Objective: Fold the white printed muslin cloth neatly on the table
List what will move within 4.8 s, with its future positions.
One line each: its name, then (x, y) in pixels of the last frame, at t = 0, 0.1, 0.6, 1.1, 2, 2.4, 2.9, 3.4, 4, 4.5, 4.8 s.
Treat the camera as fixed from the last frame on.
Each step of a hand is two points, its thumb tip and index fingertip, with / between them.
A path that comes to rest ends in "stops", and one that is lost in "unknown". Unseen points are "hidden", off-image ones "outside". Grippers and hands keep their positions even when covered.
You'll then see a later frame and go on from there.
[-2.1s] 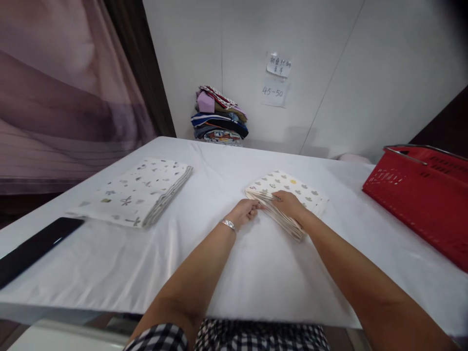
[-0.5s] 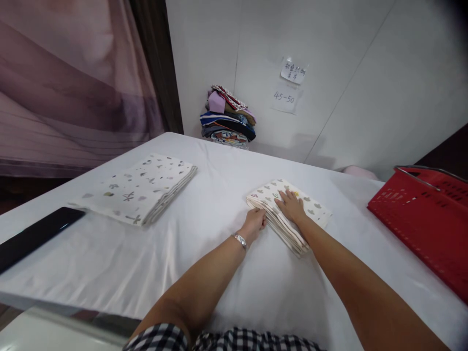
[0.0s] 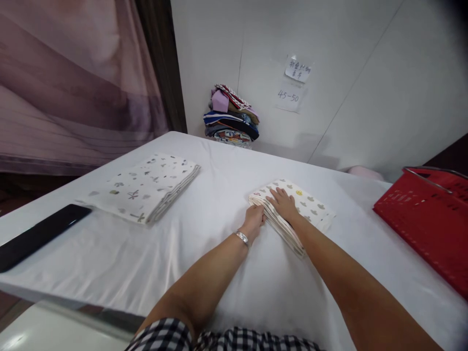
left hand: (267, 208)/(262, 209) (267, 209)/(262, 210) (263, 202)/(258, 206) (260, 205)/(256, 207) (256, 207)/(257, 208) (255, 208)/(256, 209) (253, 207)/(255, 208) (251, 205)/(254, 211) (250, 207)/(252, 210) (249, 206)/(248, 205) unknown
right hand: (267, 198)/(269, 191) (267, 198)/(269, 191) (260, 200)/(259, 193) (259, 205)/(257, 194) (261, 207)/(256, 194) (261, 207)/(256, 194) (261, 209)/(256, 194) (260, 209)/(256, 195) (272, 221)/(260, 206) (273, 223)/(261, 207) (280, 228)/(270, 212)

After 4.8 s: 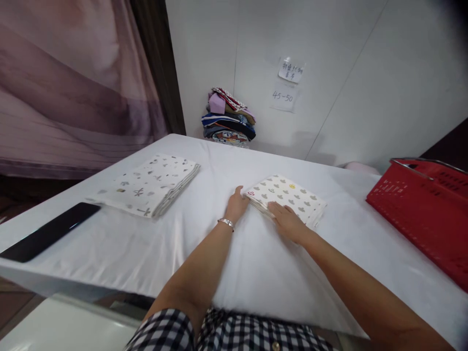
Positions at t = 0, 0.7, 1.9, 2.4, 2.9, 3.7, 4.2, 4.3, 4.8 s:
folded white muslin cloth with grey boats and a yellow sun: (285, 205) (287, 205) (288, 202) (288, 203) (287, 205) (293, 201) stops
right hand: (276, 218)/(267, 205) (287, 230)/(282, 217) (285, 220)/(278, 218) (287, 227)/(280, 220) (298, 238)/(289, 225) (329, 233)/(325, 224) (332, 230)/(325, 221) (333, 227)/(326, 219) (329, 232)/(322, 225)

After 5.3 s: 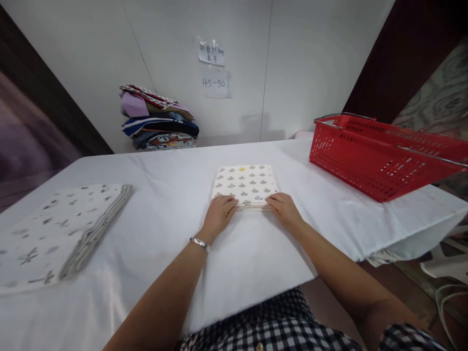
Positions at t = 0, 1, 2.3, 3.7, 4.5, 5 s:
folded white muslin cloth with grey boats and a yellow sun: (246, 186) (245, 187) (246, 197) (243, 198) (243, 198) (234, 203)
left hand: (236, 206)/(239, 202) (220, 199)/(213, 192) (239, 191)/(228, 183) (234, 189)/(223, 181) (223, 202)/(211, 193) (208, 214)/(208, 210)
right hand: (270, 204)/(264, 202) (277, 196)/(277, 187) (255, 191)/(256, 181) (251, 182)/(252, 174) (268, 191)/(267, 186) (253, 221)/(247, 215)

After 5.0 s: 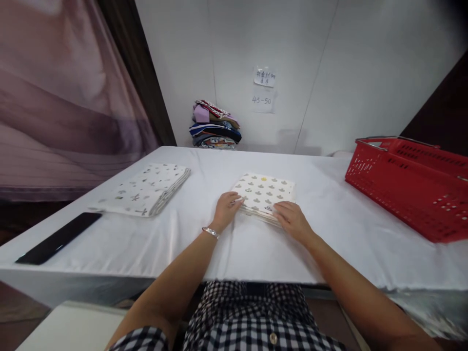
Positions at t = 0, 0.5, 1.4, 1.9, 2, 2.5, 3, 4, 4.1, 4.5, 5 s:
left hand: (242, 199)/(242, 197) (245, 205)/(248, 206) (247, 208)/(250, 209) (252, 212)/(255, 211) (252, 212)/(255, 211) (272, 224)/(276, 209) (272, 227)/(274, 211) (272, 228)/(275, 210) (272, 229)/(275, 209) (263, 215)/(271, 210) (241, 204)/(253, 199)
right hand: (278, 213)/(273, 208) (274, 217)/(269, 215) (279, 215)/(271, 212) (277, 218)/(269, 216) (277, 218)/(270, 217) (260, 196)/(256, 187) (260, 186)/(261, 179) (271, 186)/(271, 178) (270, 185)/(270, 178) (280, 184)/(281, 180) (295, 200)/(299, 197)

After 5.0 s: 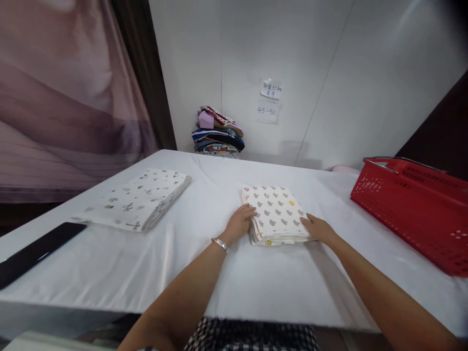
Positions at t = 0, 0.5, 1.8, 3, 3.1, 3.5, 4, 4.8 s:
left hand: (245, 221)/(258, 215) (248, 222)/(250, 227) (262, 233)/(257, 243) (254, 225)/(252, 231) (254, 224)/(250, 232) (258, 222)/(253, 230) (253, 215)/(253, 227) (256, 223)/(253, 230)
right hand: (303, 218)/(306, 215) (264, 243)/(259, 225) (267, 240)/(262, 233) (273, 230)/(270, 227) (273, 231)/(270, 227) (271, 234)/(266, 229) (267, 240)/(259, 234) (299, 209)/(300, 207)

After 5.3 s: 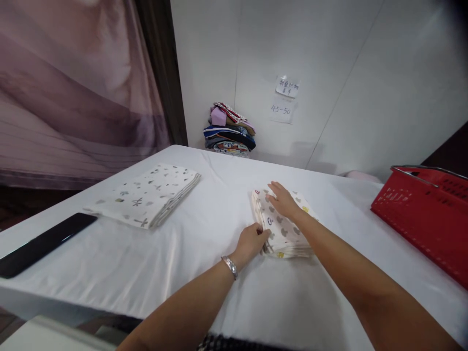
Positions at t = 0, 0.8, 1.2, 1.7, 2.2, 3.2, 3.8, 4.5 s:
folded white muslin cloth with grey boats and a yellow sun: (282, 220) (285, 220) (283, 220) (289, 220) (285, 217) (294, 216) (298, 215) (298, 214)
left hand: (268, 231)/(264, 238) (268, 232)/(263, 238) (269, 232)/(263, 238) (269, 232)/(264, 238) (278, 246)/(279, 251) (253, 200)/(257, 194) (278, 232)/(279, 226) (282, 232)/(280, 233)
right hand: (268, 195)/(266, 186) (255, 194)/(253, 191) (290, 202)/(289, 195) (306, 213)/(309, 209) (293, 197)/(295, 188) (289, 255)/(280, 237) (323, 247)/(313, 232) (317, 242)/(309, 237)

